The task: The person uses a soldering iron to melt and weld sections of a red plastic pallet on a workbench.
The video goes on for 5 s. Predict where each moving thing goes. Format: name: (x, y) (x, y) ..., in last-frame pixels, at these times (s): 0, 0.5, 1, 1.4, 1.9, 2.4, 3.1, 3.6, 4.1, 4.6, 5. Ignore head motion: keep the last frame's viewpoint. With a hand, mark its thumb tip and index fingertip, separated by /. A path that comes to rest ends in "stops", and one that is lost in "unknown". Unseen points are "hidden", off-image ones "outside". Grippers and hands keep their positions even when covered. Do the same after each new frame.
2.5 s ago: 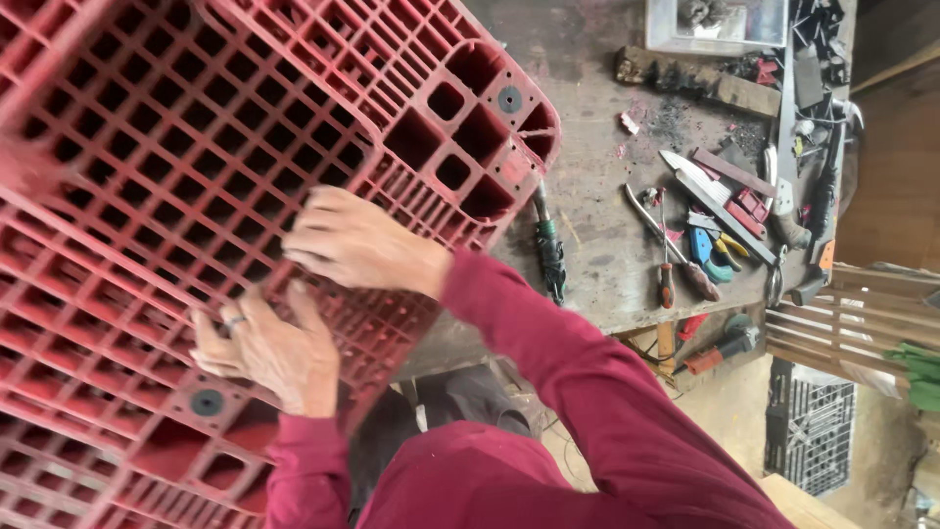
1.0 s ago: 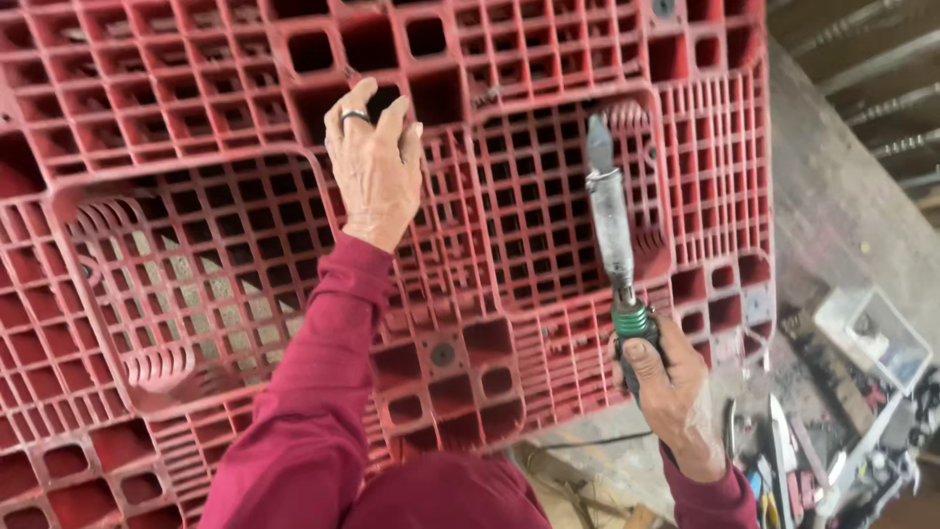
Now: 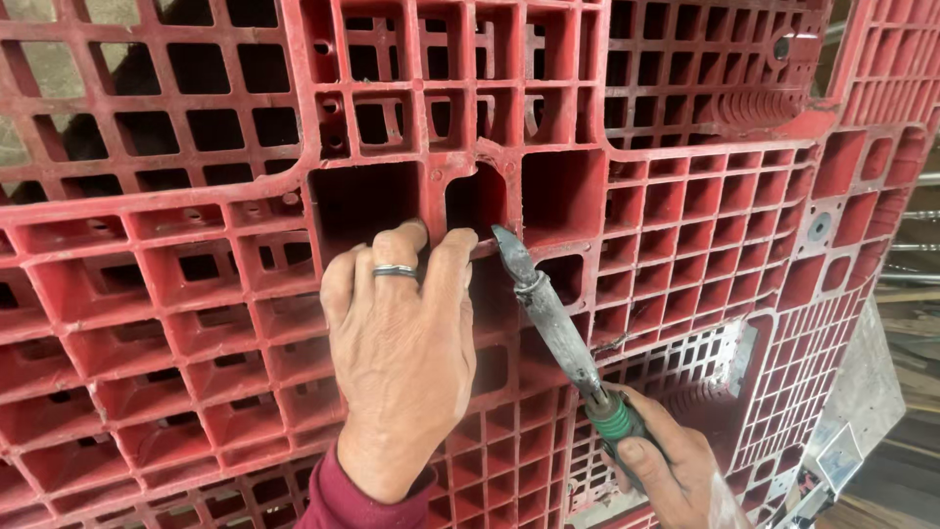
soldering iron with green handle: (585, 375) (585, 365) (598, 335) (575, 364) (591, 353) (614, 360) (617, 339) (615, 336) (616, 334) (605, 345) (622, 335)
left hand: (459, 278)/(462, 230) (461, 277)/(467, 239) (465, 271)/(474, 244) (463, 265)/(447, 213) (462, 264)/(448, 215) (454, 258)/(447, 216) (457, 254)/(450, 218) (458, 256)/(448, 220) (457, 256)/(450, 221) (453, 254)/(448, 220) (452, 251)/(446, 220)
right hand: (629, 438)/(608, 393) (624, 432)/(608, 382) (631, 429)/(645, 353) (629, 479)/(620, 471) (647, 474)/(658, 454) (660, 510)/(679, 416) (667, 471)/(670, 365) (664, 467)/(667, 364) (658, 463)/(669, 364) (645, 477)/(655, 371) (677, 475)/(681, 373)

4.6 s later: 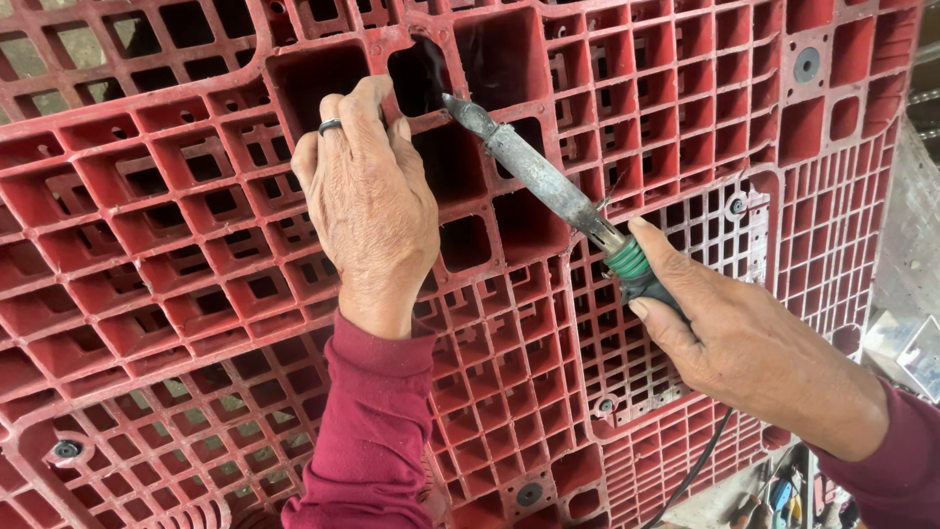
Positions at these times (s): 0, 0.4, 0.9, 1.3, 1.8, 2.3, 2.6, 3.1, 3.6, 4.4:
soldering iron with green handle: (596, 228) (610, 218) (599, 188) (622, 197) (625, 197) (627, 203) (631, 205) (602, 251) (575, 263) (610, 195)
left hand: (403, 122)/(385, 81) (402, 120)/(384, 82) (410, 115)/(402, 96) (399, 115)/(392, 91) (395, 114)/(390, 95) (394, 111)/(392, 96) (394, 111)/(389, 95) (369, 121)/(370, 91) (370, 114)/(375, 90) (377, 115)/(375, 86)
right hand: (633, 320)/(630, 221) (661, 308)/(655, 216) (660, 289)/(643, 185) (692, 303)/(679, 205) (693, 301)/(678, 200) (692, 306)/(678, 203) (695, 309)/(679, 204) (655, 341)/(637, 265) (605, 351)/(606, 259) (684, 301)/(644, 218)

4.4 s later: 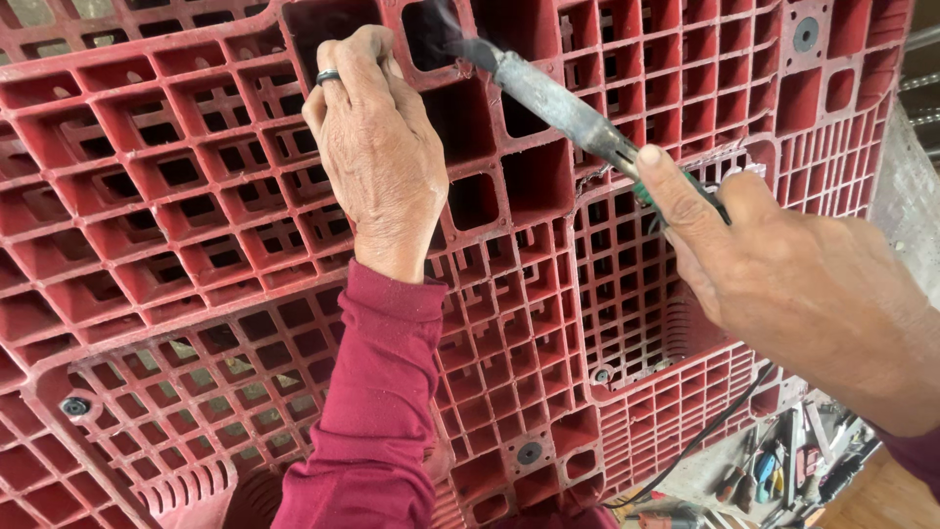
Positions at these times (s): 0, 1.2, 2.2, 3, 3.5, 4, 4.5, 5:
soldering iron with green handle: (617, 153) (647, 135) (764, 31) (653, 15) outside outside (692, 16) (665, 53)
left hand: (389, 71)/(387, 38) (404, 64)/(403, 52) (410, 87)/(404, 57) (408, 89)/(411, 58) (406, 88)/(410, 53) (405, 89)/(410, 54) (404, 87)/(409, 56) (390, 86)/(392, 59)
right hand: (686, 256)/(649, 175) (735, 250)/(700, 153) (861, 109)/(840, 24) (770, 23)/outside outside outside (806, 39)/outside (761, 93)/(723, 18)

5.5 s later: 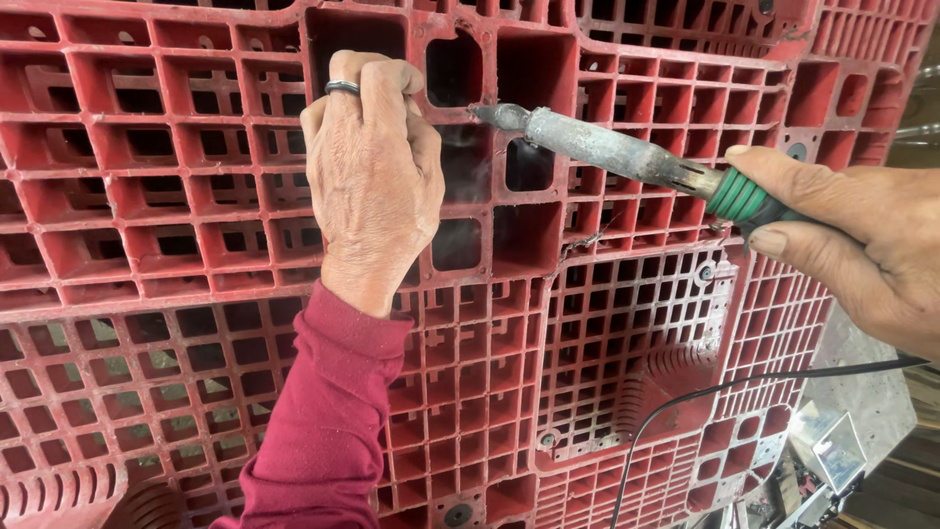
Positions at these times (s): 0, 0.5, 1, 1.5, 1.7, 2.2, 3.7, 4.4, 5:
red plastic pallet: (461, 212) (461, 212) (461, 212) (461, 212) (461, 212) (461, 212) (461, 212) (461, 212) (383, 330)
soldering iron with green handle: (683, 175) (693, 161) (674, 156) (682, 181) (691, 173) (693, 157) (524, 379) (514, 448) (537, 426)
left hand: (406, 120)/(415, 95) (410, 121)/(413, 96) (398, 117)/(406, 99) (410, 122)/(424, 110) (408, 122)/(423, 107) (409, 124)/(421, 102) (339, 505)/(318, 481) outside outside/(380, 521)
right hand: (757, 235)/(744, 163) (770, 241)/(760, 144) (759, 243)/(743, 152) (755, 267)/(749, 172) (762, 249)/(756, 156) (788, 233)/(759, 131) (506, 459)/(507, 418) (498, 511)/(512, 491) (540, 479)/(552, 444)

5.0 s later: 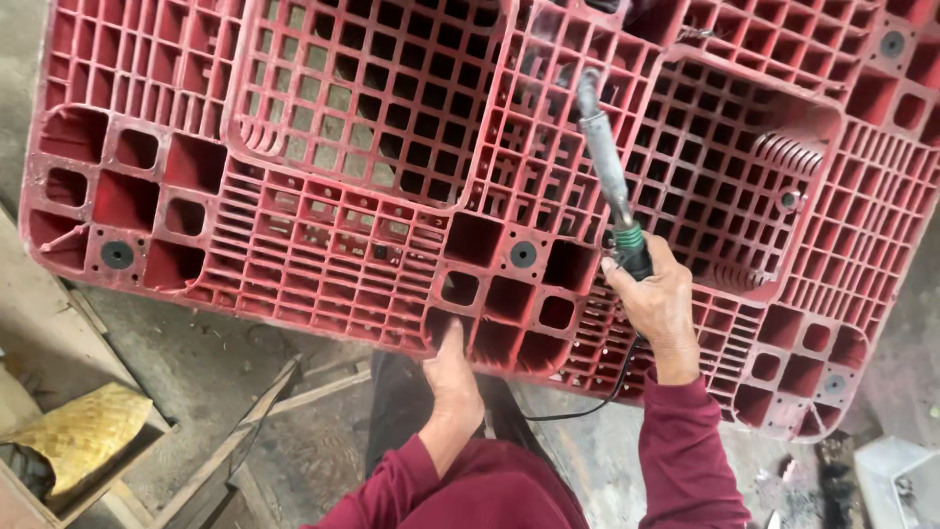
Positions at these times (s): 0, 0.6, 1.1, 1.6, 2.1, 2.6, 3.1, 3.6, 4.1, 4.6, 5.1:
red plastic pallet: (492, 154) (501, 193) (591, 179) (599, 238) (575, 293) (567, 280) (551, 286) (545, 301) (496, 156) (545, 179) (590, 246)
soldering iron with green handle: (620, 206) (612, 210) (604, 228) (500, 258) (628, 428) (833, 367) (770, 352) (645, 364) (559, 172) (683, 210) (778, 277)
left hand: (449, 320)/(434, 307) (379, 313)/(393, 297) (374, 326)/(384, 296) (286, 228)/(279, 213) (561, 448)/(482, 439) (738, 321)/(696, 317) (717, 338)/(674, 331) (525, 456)/(499, 426) (424, 212)/(420, 182) (528, 156)/(498, 116) (740, 323)/(736, 313)
right hand: (608, 263)/(626, 239) (601, 265)/(620, 238) (614, 282)/(621, 249) (493, 310)/(509, 277) (628, 506)/(617, 457) (805, 421)/(825, 389) (745, 401)/(768, 372) (644, 415)/(654, 382) (532, 232)/(555, 203) (650, 260)/(676, 236) (767, 328)/(792, 298)

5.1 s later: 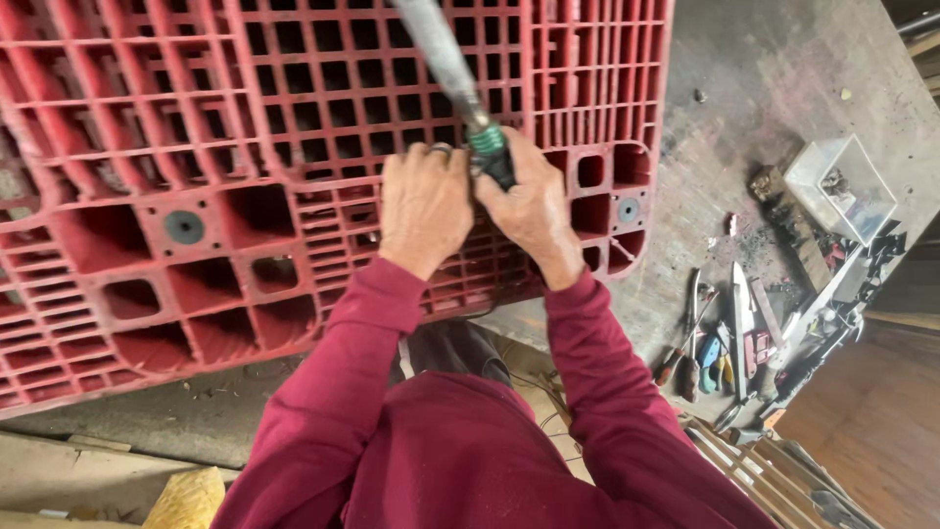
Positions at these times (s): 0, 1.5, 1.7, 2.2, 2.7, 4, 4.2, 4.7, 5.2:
red plastic pallet: (308, 140) (350, 154) (301, 83) stops
soldering iron with green handle: (470, 106) (473, 251) (476, 259) (403, 225) (292, 112) outside outside outside outside
left hand: (461, 173)/(457, 163) (458, 298)/(438, 289) (458, 301)/(446, 283) (403, 322)/(369, 264) (299, 195)/(231, 142) outside outside outside outside
right hand: (481, 170)/(494, 126) (479, 311)/(483, 281) (473, 320)/(471, 289) (371, 289)/(369, 257) (361, 148)/(348, 136) outside outside outside outside

